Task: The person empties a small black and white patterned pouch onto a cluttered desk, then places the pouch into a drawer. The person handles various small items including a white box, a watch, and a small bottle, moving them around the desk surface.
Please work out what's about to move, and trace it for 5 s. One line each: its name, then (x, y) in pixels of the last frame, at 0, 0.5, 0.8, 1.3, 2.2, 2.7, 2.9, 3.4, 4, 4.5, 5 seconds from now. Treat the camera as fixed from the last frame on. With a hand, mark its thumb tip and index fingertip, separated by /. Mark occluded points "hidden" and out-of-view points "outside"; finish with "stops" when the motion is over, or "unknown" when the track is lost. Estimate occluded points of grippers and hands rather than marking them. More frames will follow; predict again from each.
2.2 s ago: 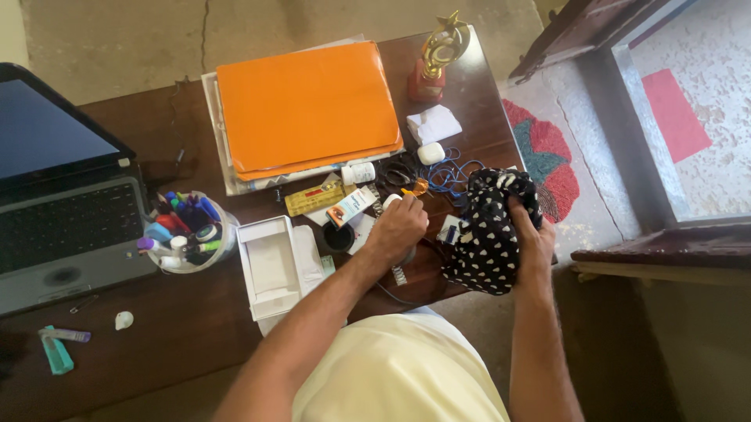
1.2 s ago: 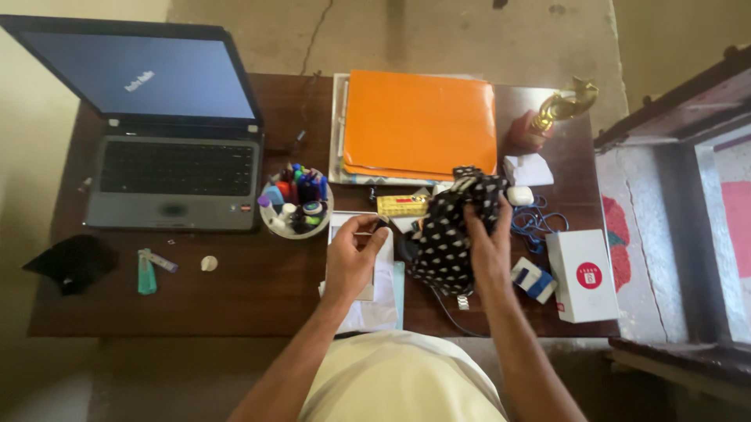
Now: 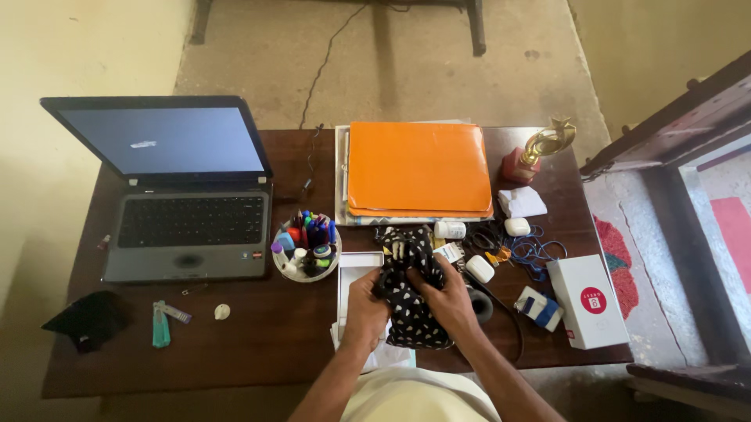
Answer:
black pouch with white hearts: (413, 290) (429, 295) (437, 286) (415, 300) (423, 299) (427, 298) (430, 297) (426, 300) (433, 298) (434, 317) (488, 334)
left hand: (401, 294)/(403, 275) (404, 306)/(419, 281) (396, 265)/(405, 263) (395, 279)/(407, 281) (353, 260)/(349, 254) (325, 260)/(327, 253) (325, 261)/(329, 256) (333, 260)/(332, 257) (339, 266)/(332, 252) (368, 262)/(356, 244) (477, 262)/(470, 258)
right hand: (410, 274)/(415, 267) (431, 268)/(434, 272) (444, 262)/(459, 244) (423, 287)/(422, 271) (429, 288)/(425, 267) (430, 284)/(429, 267) (432, 283)/(432, 267) (430, 284)/(430, 269) (448, 283)/(443, 263) (436, 286)/(433, 283) (496, 287)/(492, 307)

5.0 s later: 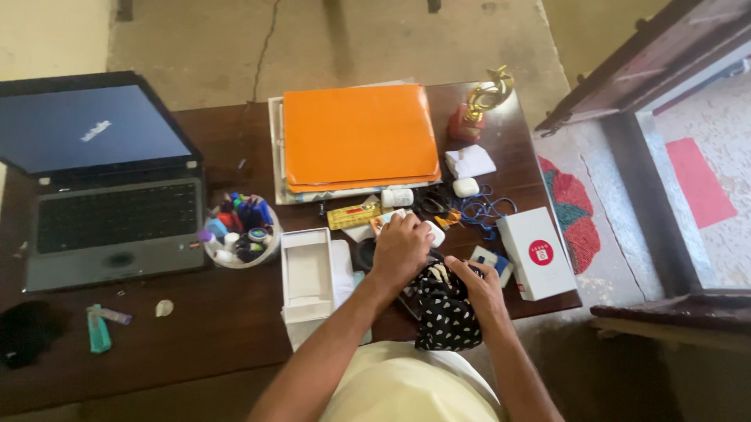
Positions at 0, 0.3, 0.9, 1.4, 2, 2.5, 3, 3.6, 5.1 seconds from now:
black pouch with white hearts: (446, 307) (470, 306) (488, 291) (457, 258) (340, 294) (339, 298) (339, 301) (348, 291) (380, 285)
left hand: (433, 236)/(427, 233) (455, 233)/(437, 215) (431, 221)/(428, 214) (362, 242)/(356, 232) (326, 285)/(327, 273) (311, 284)/(318, 268) (310, 277)/(314, 269) (313, 272)/(312, 267) (257, 268)/(240, 259)
right hand: (451, 260)/(449, 280) (482, 262)/(474, 275) (500, 246)/(494, 260) (481, 222)/(472, 229) (331, 282)/(335, 262) (338, 279)/(341, 262) (326, 283)/(338, 263) (345, 265)/(352, 245) (374, 257)/(379, 256)

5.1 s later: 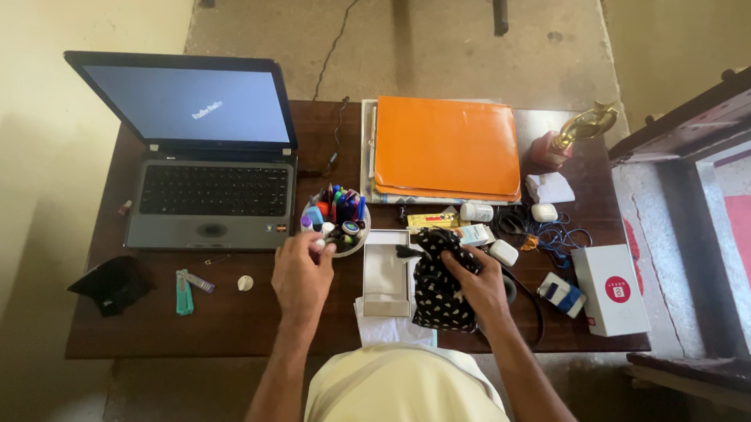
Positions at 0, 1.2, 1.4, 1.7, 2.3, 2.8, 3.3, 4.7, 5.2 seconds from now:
black pouch with white hearts: (445, 284) (473, 280) (494, 275) (515, 273) (567, 271) (577, 263) (584, 256) (584, 257) (598, 263)
open white box tray: (386, 273) (373, 270) (357, 279) stops
small white and orange medicine carton: (474, 234) (474, 234) (474, 234) (474, 234) (474, 234) (474, 234) (483, 230) (389, 226) (393, 231)
crumpled white paper slip: (393, 327) (393, 327) (393, 327) (409, 320) (400, 301) (409, 312) stops
left hand: (332, 246)/(319, 235) (354, 275)/(344, 265) (342, 276)/(328, 261) (413, 307)/(412, 288) (433, 301)/(432, 282) (459, 270)/(447, 232) (466, 248)/(455, 215) (424, 229)/(407, 200) (438, 248)/(410, 214)
right hand: (445, 256)/(446, 256) (485, 253)/(485, 253) (511, 251)/(510, 249) (536, 248)/(536, 244) (599, 247)/(599, 244) (603, 235)/(601, 231) (607, 231)/(603, 229) (608, 236)/(604, 236) (623, 239)/(618, 237)

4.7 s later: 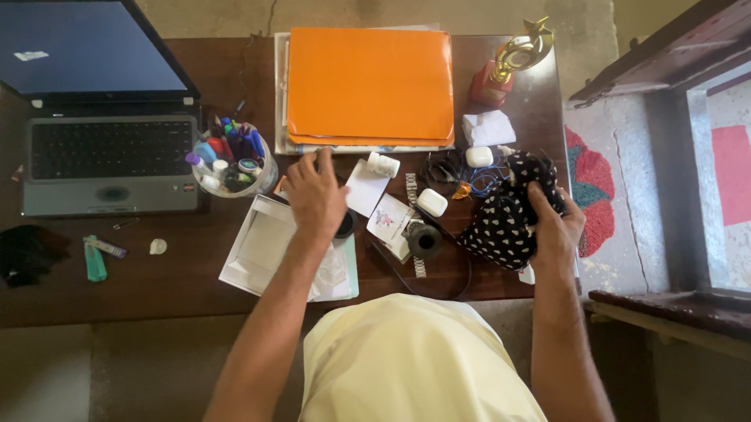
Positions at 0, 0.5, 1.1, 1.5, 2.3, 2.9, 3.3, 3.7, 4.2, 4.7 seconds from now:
black pouch with white hearts: (508, 213) (522, 219) (502, 252) (537, 274) (556, 274) (535, 251) (529, 233) (433, 233) (392, 227) (355, 247)
white box lid with red logo: (517, 241) (517, 241) (517, 241) (532, 215) (567, 212) (522, 198) (533, 212) stops
small blue and white box: (527, 273) (527, 273) (527, 273) (527, 273) (527, 273) (486, 243) (481, 239) stops
left hand: (349, 189)/(328, 158) (367, 208)/(336, 173) (407, 158)/(403, 113) (396, 148)/(386, 109) (396, 155)/(387, 112) (474, 245)/(470, 227) (466, 222)/(466, 218) (418, 219)/(425, 206) (370, 210)/(371, 198) (322, 222)/(323, 207)
right hand: (532, 189)/(530, 189) (548, 192)/(545, 190) (510, 214)/(509, 225) (517, 247)/(581, 214) (551, 244)/(594, 225) (539, 216)/(580, 195) (545, 201)/(557, 178) (430, 202)/(437, 192) (398, 183)/(400, 195) (344, 219)/(347, 212)

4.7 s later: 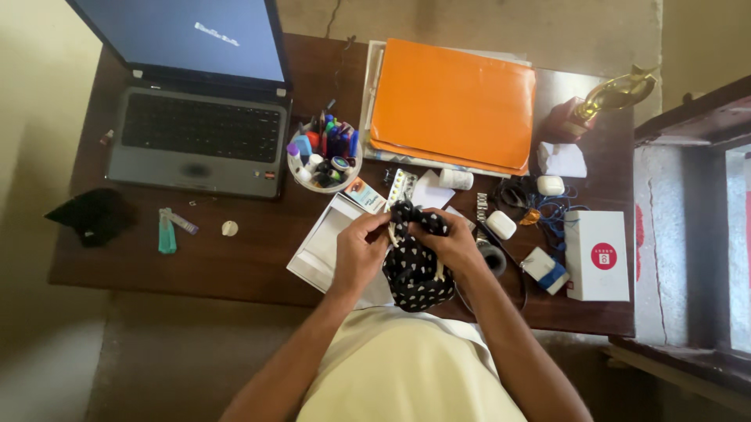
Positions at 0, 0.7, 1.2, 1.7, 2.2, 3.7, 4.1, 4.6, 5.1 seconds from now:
black pouch with white hearts: (417, 258) (403, 250) (405, 254) (412, 257) (418, 255) (522, 261) (551, 279) (558, 280) (587, 286)
small blue pen cap: hidden hidden (365, 206) (323, 148) (331, 157) hidden hidden hidden hidden
left hand: (389, 229)/(391, 214) (376, 223)/(376, 211) (358, 205)/(357, 193) (328, 149)/(321, 142) (346, 155)/(339, 150) (418, 234)/(411, 203) (419, 220)/(408, 190) (446, 196)/(436, 160) (450, 198)/(445, 175)
right hand: (409, 229)/(410, 222) (402, 223)/(406, 213) (398, 228)/(401, 215) (404, 230)/(410, 219) (413, 229)/(421, 219) (540, 234)/(544, 229) (573, 254)/(574, 251) (580, 254)/(579, 251) (615, 262)/(614, 259)

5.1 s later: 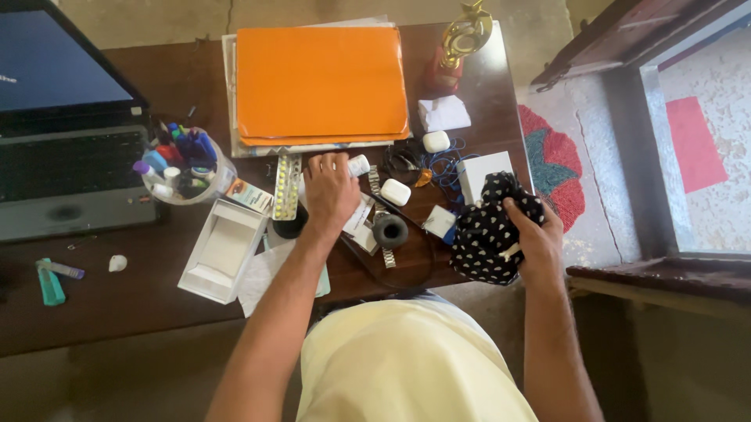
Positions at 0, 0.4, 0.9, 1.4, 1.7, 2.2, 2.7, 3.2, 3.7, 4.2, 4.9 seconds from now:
black pouch with white hearts: (490, 231) (503, 228) (483, 234) (491, 208) (433, 189) (334, 198) (299, 189) (309, 179) (314, 176) (324, 176) (350, 153)
round pen holder with pens: (185, 166) (185, 166) (185, 166) (185, 166) (185, 166) (185, 166) (205, 171) (206, 153) (207, 133) (193, 137) (191, 133)
left hand: (354, 178)/(343, 156) (435, 197)/(425, 178) (445, 220)/(441, 206) (393, 215)/(392, 204) (360, 206)/(356, 195) (238, 227)/(228, 218) (187, 189)/(172, 191) (192, 170)/(180, 158) (190, 148)/(196, 145) (204, 172)/(197, 171) (267, 255)/(213, 211)
right hand: (507, 201)/(509, 199) (524, 199)/(525, 195) (470, 231)/(503, 189) (493, 188)/(508, 171) (436, 172)/(445, 153) (327, 181)/(334, 157) (292, 172)/(274, 115) (304, 166)/(284, 122) (309, 167)/(291, 122) (320, 155)/(325, 127) (350, 138)/(370, 119)

